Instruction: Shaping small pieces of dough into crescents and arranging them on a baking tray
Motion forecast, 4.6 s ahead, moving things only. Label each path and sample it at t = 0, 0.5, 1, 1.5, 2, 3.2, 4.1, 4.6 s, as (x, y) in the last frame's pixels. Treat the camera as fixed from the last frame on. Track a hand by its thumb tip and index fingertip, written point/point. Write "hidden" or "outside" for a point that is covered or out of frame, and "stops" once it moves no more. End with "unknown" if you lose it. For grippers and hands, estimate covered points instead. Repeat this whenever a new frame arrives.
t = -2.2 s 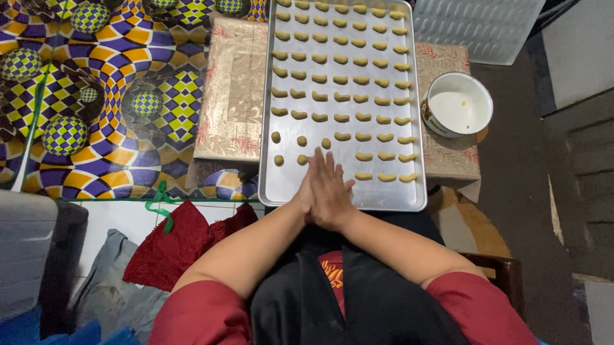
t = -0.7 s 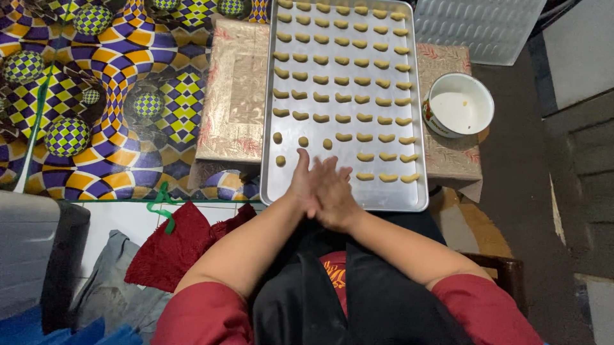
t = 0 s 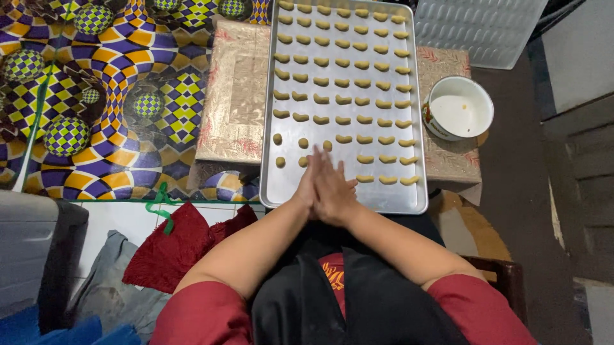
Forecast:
yellow dough piece shaped into a crescent: hidden hidden hidden hidden hidden (330, 180) (346, 157) (346, 157)
left hand: (310, 149)/(345, 160) (292, 146)/(326, 146) (298, 150)/(327, 144) (298, 143)/(338, 141) (297, 151)/(344, 157) (325, 153)/(333, 167) (313, 156)/(315, 160) (311, 151)/(339, 162)
right hand: (311, 193)/(322, 148) (311, 184)/(325, 147) (321, 181)/(343, 134) (307, 191)/(333, 143) (311, 191)/(330, 139) (337, 183)/(334, 178) (324, 193)/(326, 183) (330, 171)/(322, 156)

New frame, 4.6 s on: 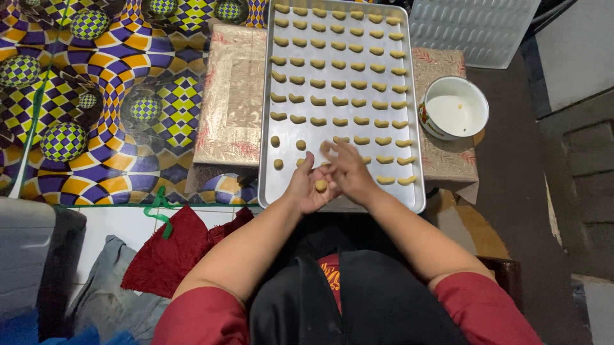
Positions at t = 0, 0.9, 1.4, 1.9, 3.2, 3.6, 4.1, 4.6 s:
left hand: (308, 153)/(336, 163) (317, 160)/(337, 162) (330, 176)/(334, 166) (293, 150)/(329, 154) (293, 146)/(339, 159) (292, 146)/(335, 156) (290, 147)/(327, 149) (293, 153)/(324, 146)
right hand: (327, 172)/(319, 158) (307, 171)/(333, 135) (301, 203)/(319, 154) (297, 222)/(315, 164) (303, 207)/(316, 160) (302, 210)/(317, 160) (313, 178)/(333, 142) (320, 175)/(343, 130)

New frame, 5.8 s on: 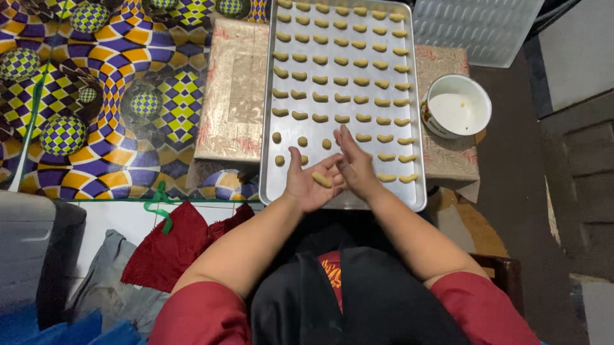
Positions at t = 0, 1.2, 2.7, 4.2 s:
small yellow dough piece: (322, 179) (346, 175) hidden (342, 176)
small yellow dough ball: (326, 144) (326, 144) (318, 156) (316, 176)
left hand: (286, 149)/(344, 152) (313, 152)/(317, 159) (305, 149)/(311, 156) (309, 147)/(332, 151)
right hand: (340, 142)/(339, 133) (347, 179)/(348, 173) (317, 162)/(319, 149) (342, 178)/(346, 169)

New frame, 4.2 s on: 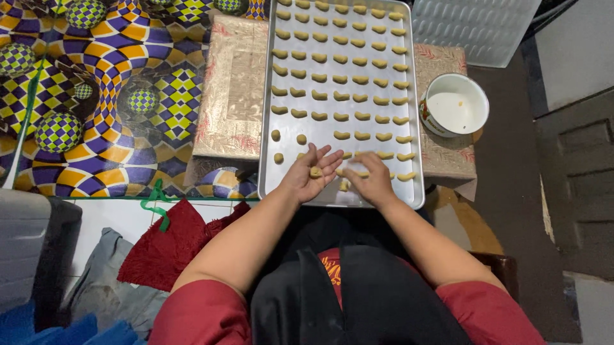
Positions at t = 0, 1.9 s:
right hand: (341, 174)/(346, 165) (319, 177)/(333, 130)

